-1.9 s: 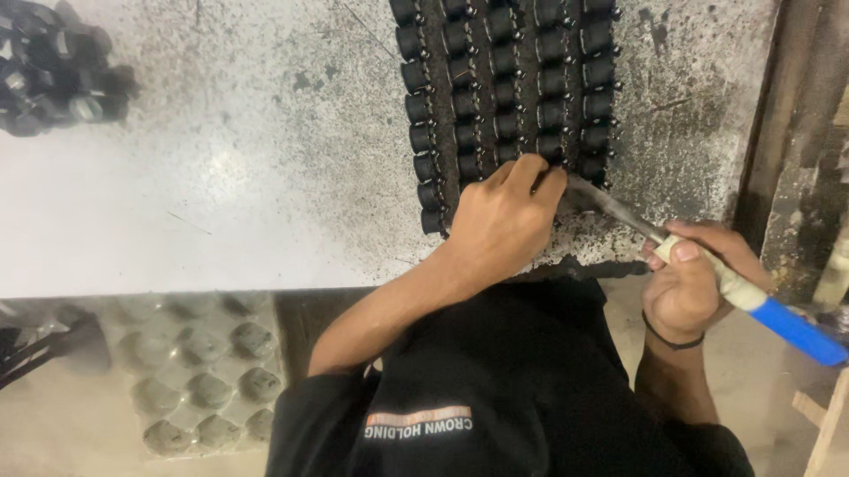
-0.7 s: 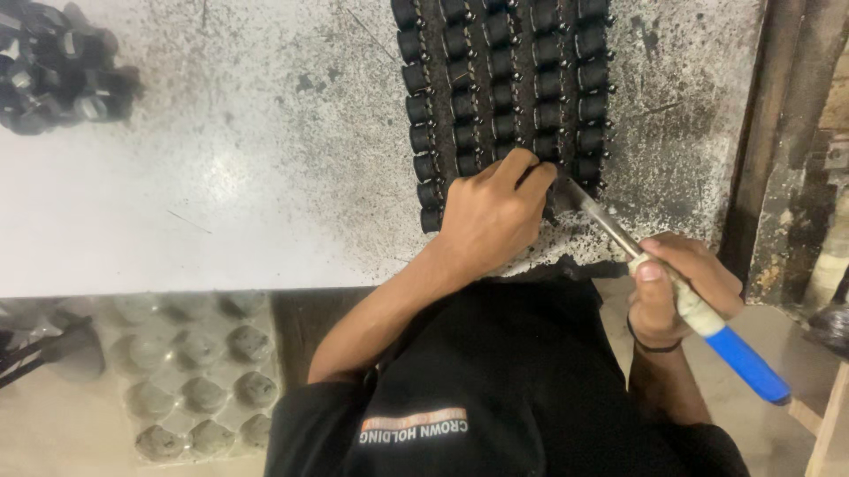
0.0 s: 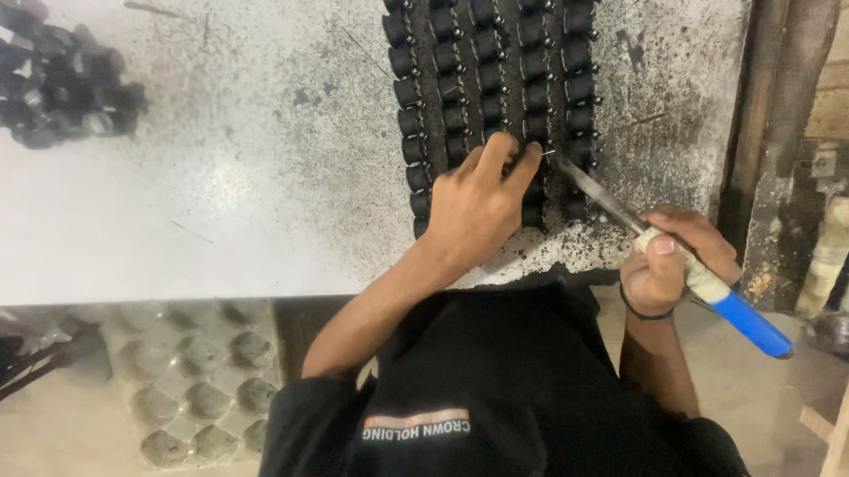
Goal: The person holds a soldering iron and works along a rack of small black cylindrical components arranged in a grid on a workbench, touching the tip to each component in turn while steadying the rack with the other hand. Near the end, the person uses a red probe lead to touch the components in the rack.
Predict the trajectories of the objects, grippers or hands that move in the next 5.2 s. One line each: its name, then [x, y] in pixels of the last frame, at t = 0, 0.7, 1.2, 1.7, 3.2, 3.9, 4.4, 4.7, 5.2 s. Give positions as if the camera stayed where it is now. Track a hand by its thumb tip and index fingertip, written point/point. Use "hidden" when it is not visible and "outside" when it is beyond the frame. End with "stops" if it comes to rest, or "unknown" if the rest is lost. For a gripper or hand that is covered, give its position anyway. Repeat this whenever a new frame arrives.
soldering iron with blue taped handle: [673, 256] [704, 245] [696, 252] [682, 253] [688, 222] [686, 222] [706, 190] [697, 193] [698, 190]
thin solder wire: [548, 154] hidden hidden hidden hidden hidden hidden [566, 91] [511, 159]
left hand: [519, 171]/[546, 136] [531, 184]/[540, 162] [529, 172]/[544, 154] [528, 169]/[543, 153] [532, 156]/[537, 140] [538, 145]/[549, 128] [524, 111]/[566, 62] [532, 114]/[555, 78] [544, 103]/[552, 91]
right hand: [670, 247]/[676, 228] [686, 227]/[671, 218] [672, 235]/[685, 218] [669, 230]/[665, 212] [677, 202]/[670, 187] [674, 206]/[671, 188] [716, 174]/[697, 156] [691, 173]/[687, 155] [694, 167]/[687, 152]

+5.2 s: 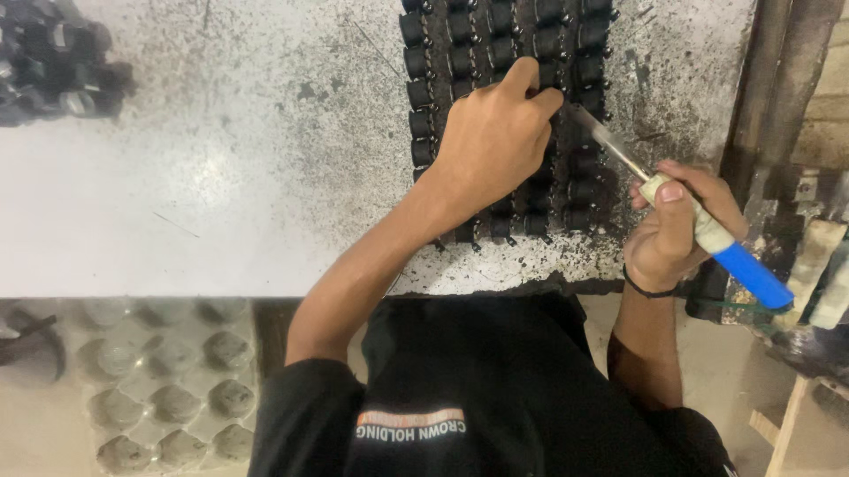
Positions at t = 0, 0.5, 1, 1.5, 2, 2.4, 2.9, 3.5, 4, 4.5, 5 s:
soldering iron with blue taped handle: [681, 207] [688, 202] [687, 203] [695, 195] [700, 169] [687, 167] [701, 156] [697, 156] [703, 146] [698, 137] [698, 124]
thin solder wire: [506, 166] [456, 221] [412, 270] [417, 265] [396, 250] [396, 264] [401, 255] [409, 247] [408, 246] [385, 244] [394, 239]
left hand: [540, 114]/[548, 103] [542, 122]/[545, 116] [534, 118]/[544, 110] [537, 111]/[547, 99] [538, 35]/[568, 10] [532, 87]/[546, 72] [538, 79]/[542, 77] [536, 80]/[539, 80] [541, 66]/[546, 62] [534, 6]/outside [541, 41]/[549, 38]
right hand: [678, 184]/[671, 169] [689, 175]/[673, 166] [691, 178]/[677, 163] [700, 170]/[686, 160] [697, 147]/[684, 135] [680, 150]/[673, 132] [692, 129]/[672, 122] [692, 128]/[674, 123] [697, 123]/[682, 112] [688, 109]/[680, 96] [683, 94]/[666, 89]

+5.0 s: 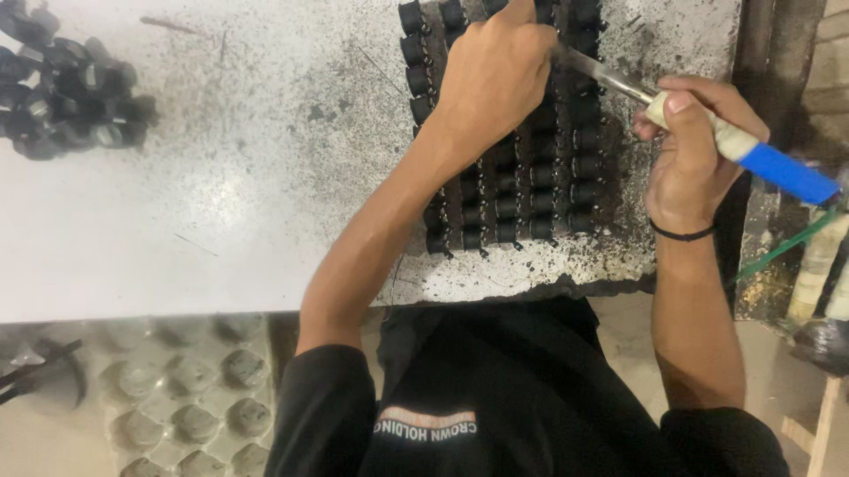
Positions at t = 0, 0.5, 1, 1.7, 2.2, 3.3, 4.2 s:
soldering iron with blue taped handle: [698, 125] [698, 118] [696, 117] [716, 109] [700, 123] [701, 116] [688, 81]
thin solder wire: [403, 252] [411, 244] [431, 209] [424, 210] [412, 218] [432, 204] [414, 173]
left hand: [538, 54]/[545, 51] [536, 60]/[538, 60] [533, 51]/[535, 47] [546, 22]/outside [521, 62]/[538, 40] [527, 56]/[532, 52] outside
right hand: [681, 97]/[664, 92] [691, 93]/[671, 88] [683, 93]/[666, 87] [710, 88]/[698, 75] [681, 93]/[671, 81] [693, 88]/[673, 86] [668, 52]/[660, 37]

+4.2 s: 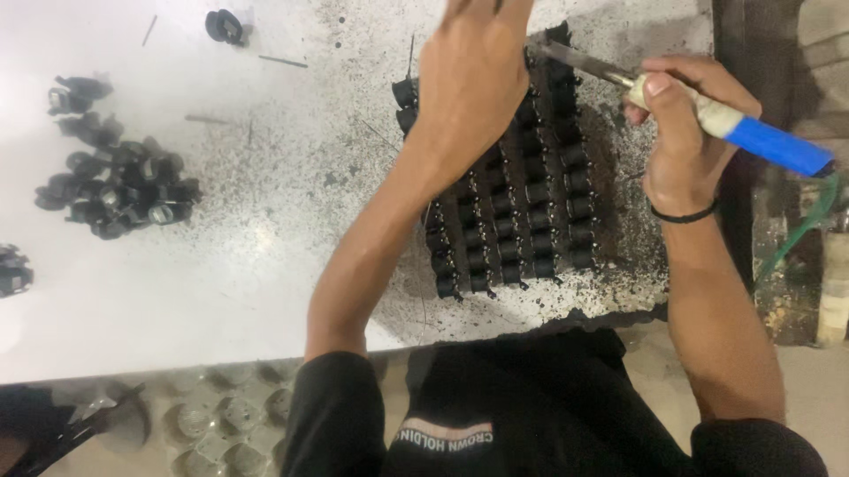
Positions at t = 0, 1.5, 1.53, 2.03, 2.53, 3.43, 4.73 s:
soldering iron with blue taped handle: [686, 105] [682, 105] [684, 106] [682, 95] [710, 85] [706, 89] [716, 96]
thin solder wire: [426, 216] [437, 213] [437, 213] [442, 205] [426, 194] [432, 214] [446, 202]
left hand: [512, 32]/outside [513, 56]/[513, 57] [514, 55]/[513, 57] [517, 43]/[516, 41] outside [541, 30]/[536, 36] [531, 62]/[541, 52]
right hand: [661, 80]/[652, 66] [662, 80]/[644, 74] [662, 80]/[645, 74] [662, 73]/[648, 63] [692, 55]/[683, 49] [678, 65]/[663, 56] [690, 66]/[676, 62]

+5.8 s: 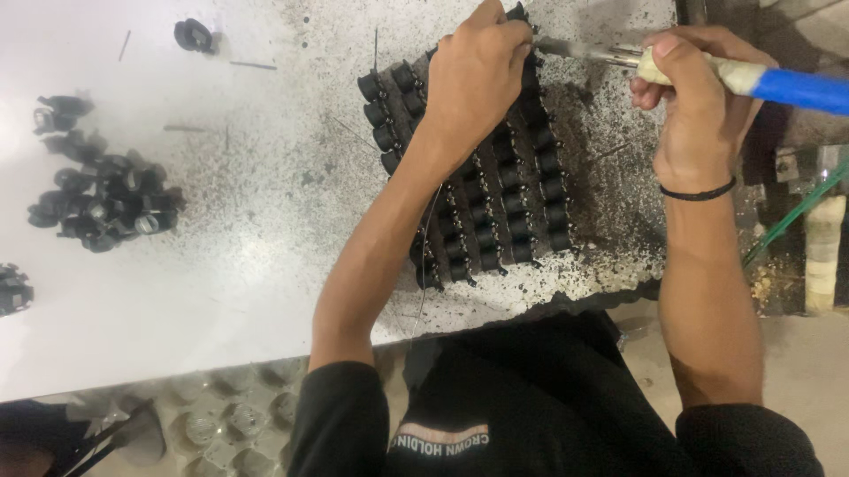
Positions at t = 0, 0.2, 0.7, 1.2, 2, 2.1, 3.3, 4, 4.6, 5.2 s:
soldering iron with blue taped handle: [698, 70] [699, 69] [699, 75] [697, 74] [704, 120] [703, 122] [711, 113] [699, 143] [677, 143] [681, 134]
thin solder wire: [438, 196] [439, 194] [442, 190] [435, 193] [431, 222] [429, 235] [473, 288] [396, 286] [421, 240] [427, 239]
left hand: [524, 43]/[525, 42] [523, 44]/[523, 44] [521, 47]/[524, 44] [522, 39]/[522, 37] [516, 111]/[519, 104] [522, 128]/[522, 126] [518, 184]/[512, 186] [498, 105]/[505, 87] [509, 89]/[512, 81] [515, 90]/[523, 81]
right hand: [669, 40]/[655, 41] [672, 45]/[657, 46] [674, 49]/[659, 45] [663, 45]/[646, 47] [688, 103]/[670, 99] [690, 102]/[671, 99] [703, 95]/[684, 95] [676, 122]/[664, 118] [648, 118]/[638, 112] [662, 108]/[646, 112]

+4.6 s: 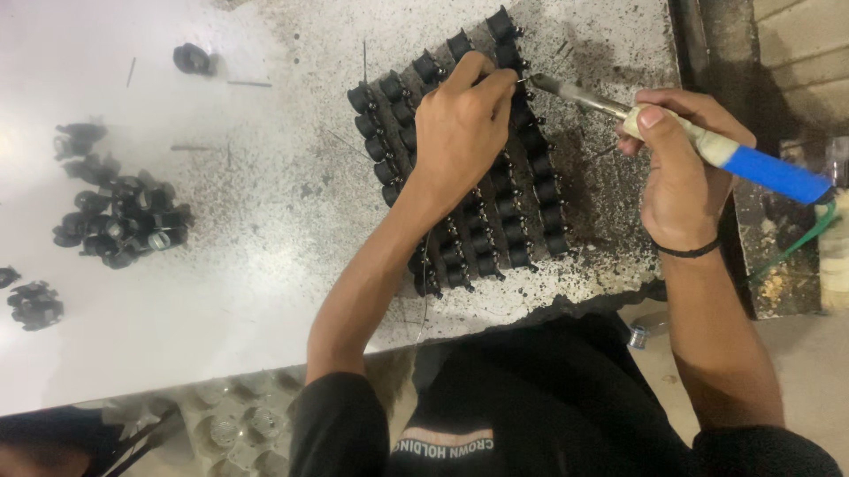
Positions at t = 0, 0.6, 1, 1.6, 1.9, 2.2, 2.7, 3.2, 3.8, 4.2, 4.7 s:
soldering iron with blue taped handle: [683, 135] [688, 125] [691, 134] [710, 124] [705, 155] [693, 156] [694, 158] [695, 168] [703, 164] [737, 176] [703, 174]
thin solder wire: [426, 244] [432, 242] [440, 224] [435, 224] [432, 252] [431, 260] [439, 261] [441, 253] [443, 244] [437, 255] [442, 275]
left hand: [507, 88]/[510, 80] [514, 89]/[522, 80] [515, 84]/[521, 76] [519, 81]/[516, 76] [523, 112]/[524, 96] [515, 111]/[521, 98] [525, 114]/[532, 104] [528, 109]/[536, 102] [526, 109]/[533, 100] [520, 113]/[518, 103] [529, 136]/[540, 121]
right hand: [652, 111]/[641, 105] [666, 99]/[651, 104] [667, 104]/[650, 104] [695, 103]/[678, 101] [685, 127]/[669, 126] [665, 132]/[651, 127] [665, 139]/[652, 132] [671, 144]/[656, 139] [672, 136]/[658, 133] [714, 146]/[698, 142] [680, 155]/[671, 150]

